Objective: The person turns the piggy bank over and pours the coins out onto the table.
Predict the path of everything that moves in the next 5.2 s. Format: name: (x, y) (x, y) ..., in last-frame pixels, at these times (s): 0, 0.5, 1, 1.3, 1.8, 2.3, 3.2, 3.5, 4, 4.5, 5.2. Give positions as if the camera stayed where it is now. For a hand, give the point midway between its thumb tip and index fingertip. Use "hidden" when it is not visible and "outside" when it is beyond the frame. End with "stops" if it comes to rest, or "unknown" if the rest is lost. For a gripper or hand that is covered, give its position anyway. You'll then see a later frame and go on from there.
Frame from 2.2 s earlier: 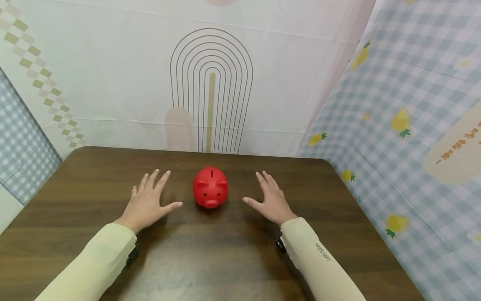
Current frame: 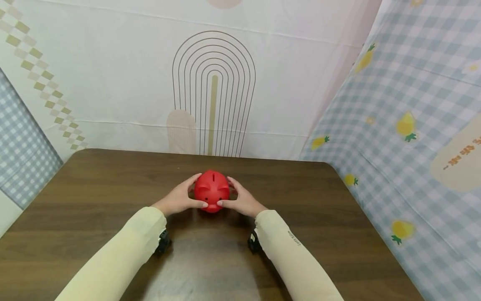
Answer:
red piggy bank: (212, 191) (214, 188) (215, 187) (218, 188) (219, 188) (224, 185) (225, 186) (224, 189) (223, 191) (223, 189) (219, 187)
left hand: (206, 188) (209, 182) (209, 181) (211, 180) (212, 179) (212, 185) (217, 189) (219, 190) (220, 192) (221, 191) (216, 184)
right hand: (224, 189) (225, 184) (227, 181) (229, 180) (231, 177) (235, 174) (233, 176) (231, 179) stops

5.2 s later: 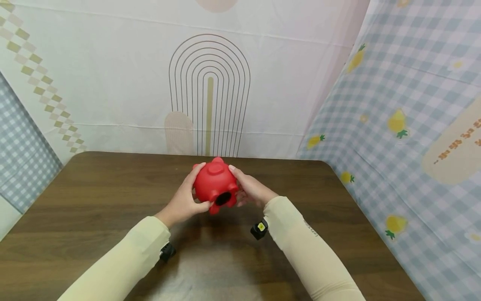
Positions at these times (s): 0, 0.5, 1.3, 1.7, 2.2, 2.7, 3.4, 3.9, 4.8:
red piggy bank: (216, 185) (213, 183) (208, 182) (203, 179) (202, 176) (201, 175) (201, 176) stops
round black stopper: (223, 198) (220, 195) (216, 193) (212, 188) (211, 185) (211, 183) (211, 185) stops
left hand: (213, 182) (208, 180) (203, 178) (198, 176) stops
right hand: (228, 178) (229, 177) (233, 172) (232, 178) (223, 185) (216, 185) (213, 185) stops

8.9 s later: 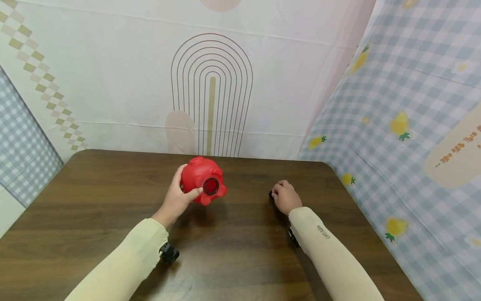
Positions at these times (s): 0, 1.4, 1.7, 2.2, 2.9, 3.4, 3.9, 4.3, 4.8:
red piggy bank: (202, 179) (204, 182) (205, 183) (211, 189) (216, 192) (218, 195) (220, 196) (222, 194) (223, 191)
left hand: (198, 176) (200, 178) (200, 179) (208, 185) (213, 189) (216, 194) (218, 197) (218, 195) (212, 188)
right hand: (274, 194) (279, 197) (271, 189) (249, 183) (234, 178) (229, 183) (229, 185) (232, 182) (235, 180)

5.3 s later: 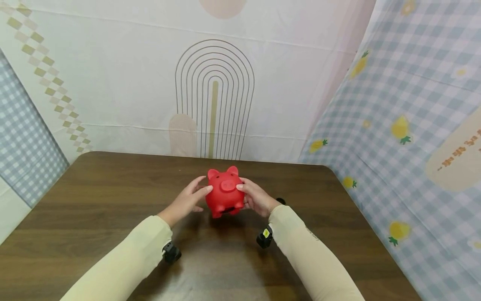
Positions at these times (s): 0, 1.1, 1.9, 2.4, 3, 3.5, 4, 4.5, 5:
red piggy bank: (225, 192) (219, 198) (219, 199) (220, 193) (222, 192) (221, 189) (220, 190) (221, 193) (221, 196)
left hand: (210, 181) (212, 188) (215, 194) (216, 193) (218, 191) (218, 188) (216, 189) (217, 188) (219, 193)
right hand: (236, 182) (232, 189) (229, 196) (230, 193) (232, 191) (231, 188) (230, 190) (230, 190) (231, 195)

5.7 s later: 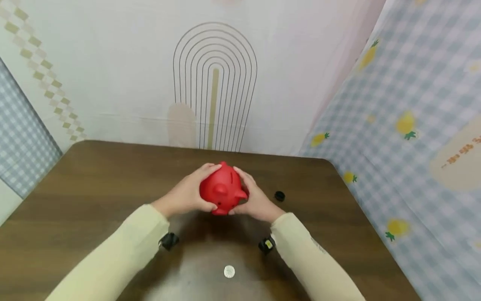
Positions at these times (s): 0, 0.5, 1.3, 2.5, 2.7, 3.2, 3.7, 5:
red piggy bank: (222, 189) (222, 181) (219, 178) (224, 189) (224, 188) (223, 190) (224, 183) (222, 183)
left hand: (222, 189) (217, 176) (216, 179) (217, 181) (215, 181) (222, 183) (224, 182) (219, 182)
right hand: (232, 192) (236, 176) (233, 181) (235, 178) (233, 178) (233, 185) (235, 181) (231, 183)

